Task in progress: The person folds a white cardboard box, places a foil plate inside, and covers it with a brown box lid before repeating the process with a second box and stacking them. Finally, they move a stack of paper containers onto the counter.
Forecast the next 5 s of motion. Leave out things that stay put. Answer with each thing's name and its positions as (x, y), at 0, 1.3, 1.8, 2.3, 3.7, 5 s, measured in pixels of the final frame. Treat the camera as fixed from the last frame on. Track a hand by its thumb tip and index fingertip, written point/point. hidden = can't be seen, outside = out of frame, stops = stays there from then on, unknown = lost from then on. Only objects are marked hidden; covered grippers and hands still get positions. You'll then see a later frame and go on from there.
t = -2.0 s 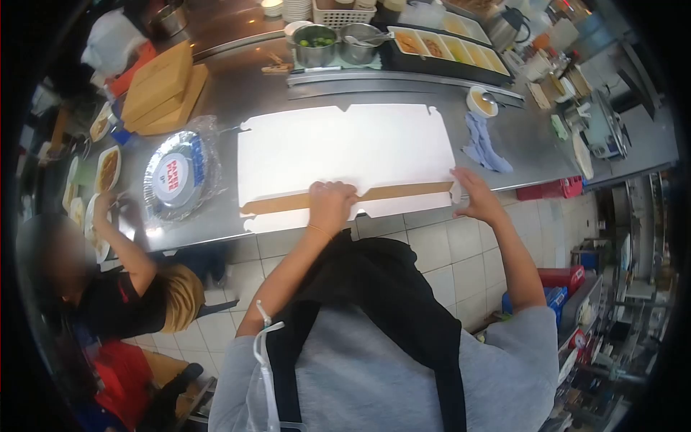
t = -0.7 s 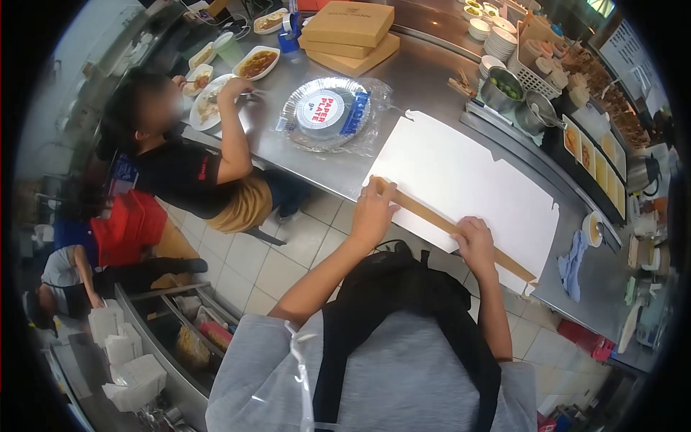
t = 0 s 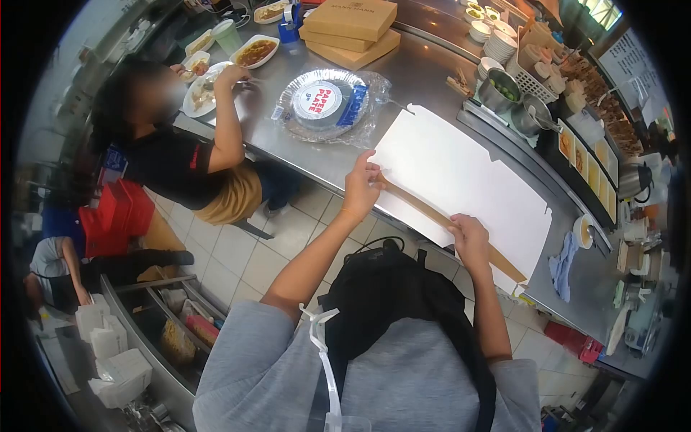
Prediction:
white and brown cardboard box: (464, 192) (483, 174) (469, 188) (439, 237) (480, 184) (459, 224)
left hand: (385, 184)/(373, 152) (336, 105)/(300, 73) (445, 99)/(451, 43) (384, 243)/(400, 231) (446, 184)/(441, 157) (402, 228)/(421, 215)
right hand: (454, 227)/(456, 220) (551, 228)/(551, 226) (586, 190)/(595, 194) (477, 271)/(476, 263) (488, 203)/(503, 191) (489, 267)/(489, 251)

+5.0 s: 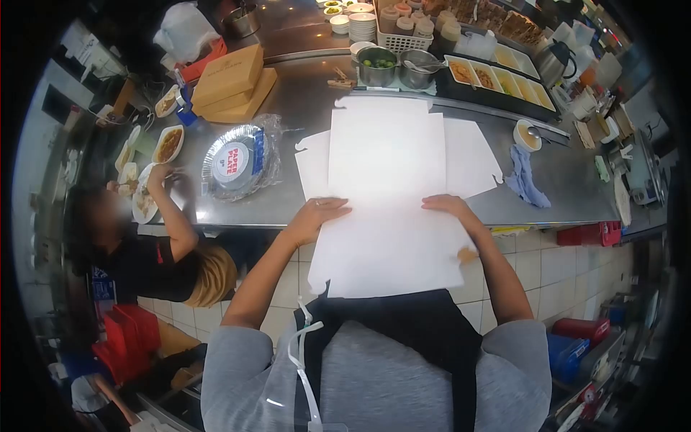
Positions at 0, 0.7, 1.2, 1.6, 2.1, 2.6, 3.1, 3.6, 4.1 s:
white and brown cardboard box: (387, 200) (390, 158) (390, 154) (418, 164) (427, 182) (421, 165) (403, 173) (405, 161) (407, 160)
left hand: (340, 230)/(350, 211) (385, 198)/(375, 173) (350, 185)/(327, 168) (354, 167)/(347, 155) (369, 179)/(365, 152) (319, 185)/(329, 169) (367, 228)/(369, 219) (398, 193)/(397, 166) (345, 180)/(340, 163)
right hand: (438, 221)/(429, 207) (388, 206)/(398, 180) (406, 193)/(420, 165) (380, 172)/(356, 151) (415, 136)/(410, 134) (517, 185)/(503, 175) (455, 222)/(452, 211) (406, 183)/(405, 163) (490, 175)/(508, 165)

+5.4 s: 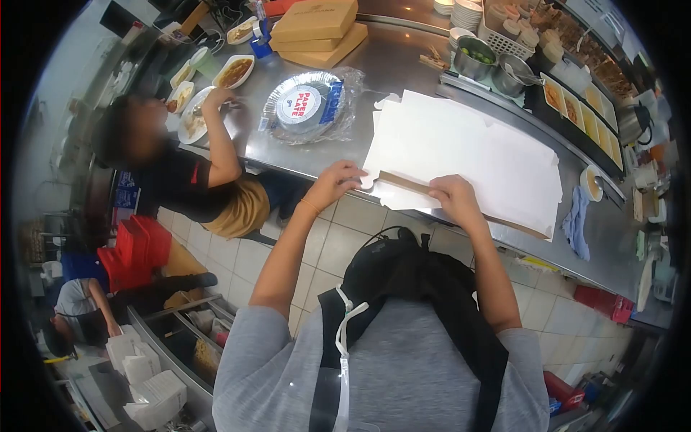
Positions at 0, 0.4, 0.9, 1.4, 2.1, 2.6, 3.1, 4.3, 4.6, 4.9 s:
white and brown cardboard box: (473, 162) (476, 164) (473, 161) (535, 144) (437, 145) (443, 164) (433, 155) (476, 163) (464, 157) (442, 134)
left hand: (357, 187)/(364, 174) (371, 172)/(376, 172) (372, 170)/(366, 155) (300, 105)/(306, 94) (407, 221)/(425, 214) (429, 219)/(442, 211) (424, 194)/(435, 188) (446, 216)/(461, 197) (435, 150)/(438, 139) (455, 198)/(467, 166)
right hand: (432, 194)/(433, 189) (438, 190)/(437, 186) (438, 196)/(437, 194) (463, 120)/(460, 102) (447, 234)/(445, 221) (434, 233)/(435, 220) (432, 206)/(441, 197) (470, 229)/(478, 220) (484, 228)/(485, 228) (479, 235)/(483, 232)

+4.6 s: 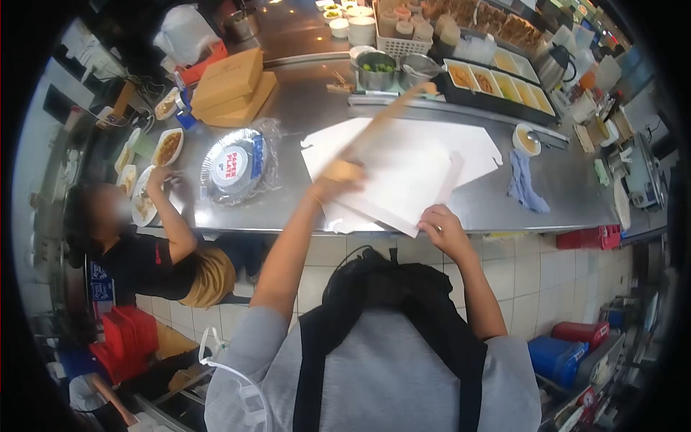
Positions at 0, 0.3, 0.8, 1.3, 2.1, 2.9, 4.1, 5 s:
white and brown cardboard box: (383, 167) (355, 154) (356, 153) (357, 151) (348, 143) (331, 175) (414, 189) (414, 188)
left hand: (356, 171)/(358, 160) (384, 208)/(387, 175) (401, 210)/(400, 209) (401, 212)/(405, 211) (395, 216)/(406, 208) (294, 238)/(281, 223) (304, 202)/(305, 197) (315, 200)/(315, 199)
right hand: (422, 224)/(424, 224) (421, 232)/(424, 229) (418, 231)/(419, 228) (420, 220)/(422, 221) (407, 219)/(410, 212) (395, 188)/(390, 173) (327, 207)/(321, 199) (323, 209)/(326, 203)

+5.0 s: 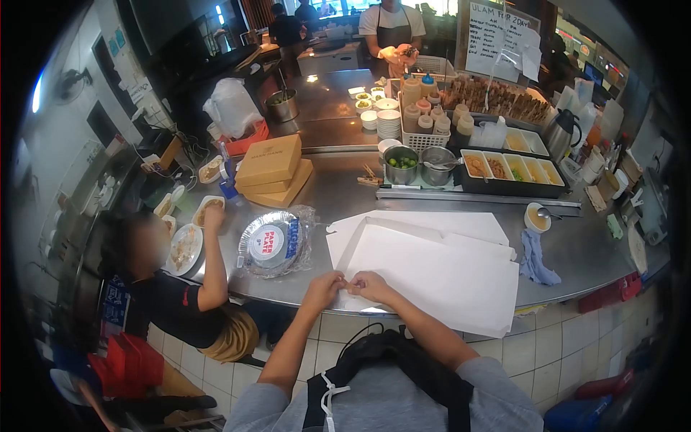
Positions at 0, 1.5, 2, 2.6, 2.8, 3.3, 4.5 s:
white and brown cardboard box: (430, 275) (432, 269) (406, 261) (366, 239) (363, 243) (365, 233) (359, 232)
left hand: (342, 284)/(342, 282) (346, 296)/(349, 286) (308, 249)/(315, 242) (380, 329)/(378, 309) (364, 321)/(367, 308) (357, 293)/(351, 282) (338, 299)/(336, 298)
right hand: (348, 292)/(352, 287) (354, 294)/(357, 292) (453, 239)/(467, 217) (408, 282)/(411, 263) (401, 315)/(389, 298) (391, 287)/(392, 276) (360, 306)/(350, 297)

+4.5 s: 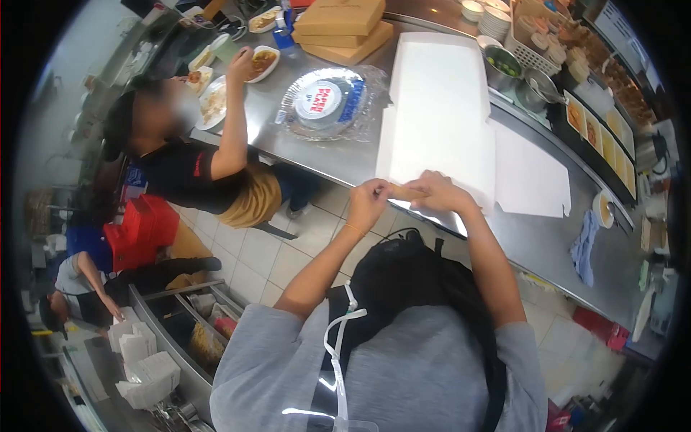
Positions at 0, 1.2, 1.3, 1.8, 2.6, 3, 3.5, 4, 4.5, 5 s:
plastic-wrapped pack of foil plates: (326, 103) (326, 103) (326, 103) (326, 103) (326, 103) (326, 103) (325, 102) (334, 113) (339, 108) (312, 85)
left hand: (390, 189)/(388, 187) (471, 212)/(471, 202) (470, 202)/(469, 197) (467, 204)/(474, 194) (463, 207)/(475, 191) (460, 206)/(477, 193) (362, 121)/(358, 108) (349, 149)/(353, 140) (319, 92)/(316, 89) (287, 51)/(282, 47)
right hand: (413, 205)/(403, 191) (483, 227)/(489, 215) (482, 222)/(487, 214) (481, 204)/(483, 205) (480, 207)/(482, 205) (469, 209)/(473, 212) (478, 210)/(491, 201) (484, 206)/(489, 201) (483, 204)/(487, 199) (489, 200)/(491, 196)

